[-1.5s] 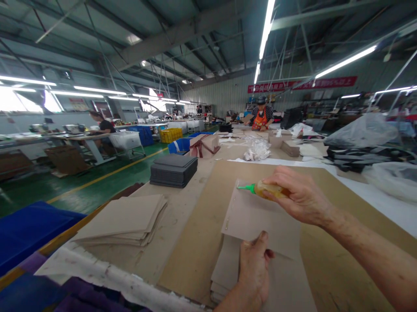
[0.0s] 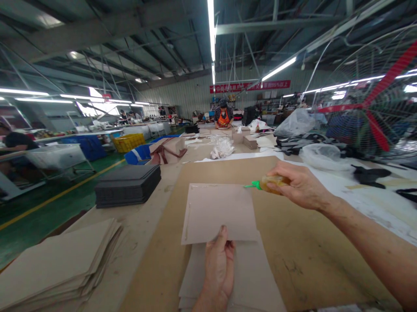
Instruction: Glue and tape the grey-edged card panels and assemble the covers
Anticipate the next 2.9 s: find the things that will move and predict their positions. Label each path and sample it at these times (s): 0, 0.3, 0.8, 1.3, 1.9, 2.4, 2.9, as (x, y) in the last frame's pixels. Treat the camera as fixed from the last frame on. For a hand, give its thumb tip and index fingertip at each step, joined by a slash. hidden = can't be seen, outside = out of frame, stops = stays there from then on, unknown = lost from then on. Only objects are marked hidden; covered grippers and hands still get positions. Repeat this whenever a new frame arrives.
glue bottle with green nozzle: (273, 184) (268, 185) (282, 185) (289, 197) (295, 221) (299, 231) (305, 240)
right hand: (267, 184)/(269, 184) (262, 184)/(264, 185) (276, 184)/(276, 183) (281, 196)/(281, 194) (289, 221)/(284, 218) (297, 239)/(286, 231) (300, 242)/(290, 235)

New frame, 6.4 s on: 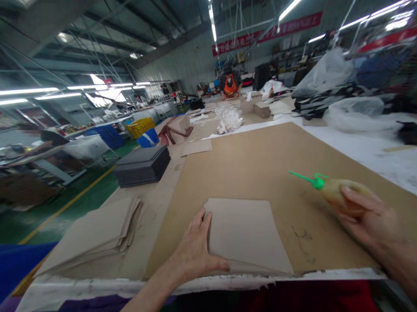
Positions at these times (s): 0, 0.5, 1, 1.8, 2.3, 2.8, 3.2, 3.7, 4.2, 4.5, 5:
glue bottle with green nozzle: (344, 195) (284, 212) (286, 208) (279, 194) (248, 216) (240, 247) (239, 246) (238, 237) (238, 238) (239, 237) (245, 204)
grey-beige card panel: (244, 231) (242, 228) (244, 229) (231, 210) (239, 205) stops
left hand: (225, 267)/(211, 213) (220, 259)/(207, 214) (221, 265)/(206, 215) (209, 218)/(202, 204) (232, 218)/(221, 199) (233, 224)/(230, 207) stops
right hand: (339, 184)/(338, 188) (280, 207)/(274, 200) (283, 203)/(277, 199) (277, 188)/(274, 184) (245, 221)/(239, 205) (253, 243)/(229, 234) (253, 248)/(225, 242) (251, 241)/(227, 233) (249, 244)/(224, 239) (251, 237)/(226, 231) (253, 206)/(236, 197)

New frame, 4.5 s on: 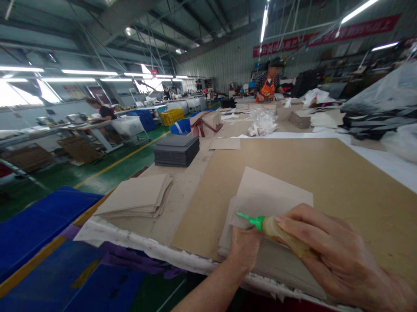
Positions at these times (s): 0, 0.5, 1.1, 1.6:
glue bottle with green nozzle: (287, 235) (295, 206) (295, 202) (301, 187)
left hand: (275, 223)/(268, 207) (272, 223)/(258, 202) (267, 223)/(253, 203) (266, 222)/(252, 203)
right hand: (298, 238)/(274, 225) (302, 210)/(287, 196) (303, 199)/(289, 187) (305, 191)/(293, 181)

